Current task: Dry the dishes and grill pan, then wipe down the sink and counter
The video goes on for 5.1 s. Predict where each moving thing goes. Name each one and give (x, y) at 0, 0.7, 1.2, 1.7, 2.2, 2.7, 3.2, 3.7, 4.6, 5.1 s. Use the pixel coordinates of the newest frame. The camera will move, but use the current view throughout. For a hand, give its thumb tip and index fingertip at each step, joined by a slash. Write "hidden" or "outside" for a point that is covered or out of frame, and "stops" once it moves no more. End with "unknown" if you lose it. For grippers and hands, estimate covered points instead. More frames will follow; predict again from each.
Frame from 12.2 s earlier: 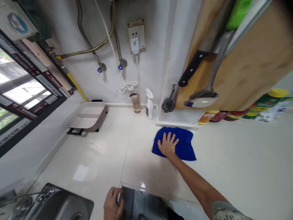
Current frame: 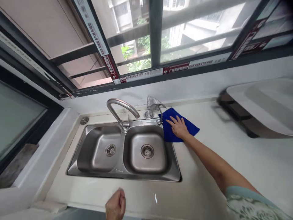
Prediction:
blue cloth: (178, 126) (229, 198) (147, 207) (98, 196) (109, 200) (118, 181) (123, 147) (122, 150) (148, 146) (140, 129)
left hand: (121, 197)/(124, 198) (124, 196)/(126, 194) outside outside outside (82, 195)/(87, 190) (86, 191)/(90, 188) (86, 189)/(90, 187) unknown
right hand: (173, 127)/(168, 120) (219, 194)/(220, 177) (142, 205)/(140, 191) (89, 210)/(87, 193) (107, 209)/(100, 195) (115, 173)/(112, 169) (122, 143)/(118, 139) (117, 150)/(117, 146) (152, 144)/(149, 138) (139, 132)/(138, 124)

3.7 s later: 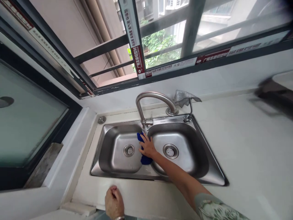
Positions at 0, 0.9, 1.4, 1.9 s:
blue cloth: (145, 149) (178, 144) (162, 126) (148, 132)
right hand: (140, 149)/(139, 144) (182, 142)/(178, 135) (162, 129)/(160, 121) (151, 140)/(144, 136)

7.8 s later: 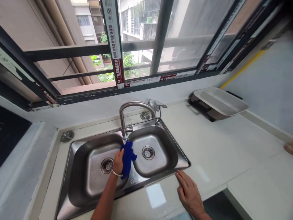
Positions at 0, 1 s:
blue cloth: (127, 158) (156, 176)
right hand: (181, 187)/(176, 174) (193, 180)/(189, 169)

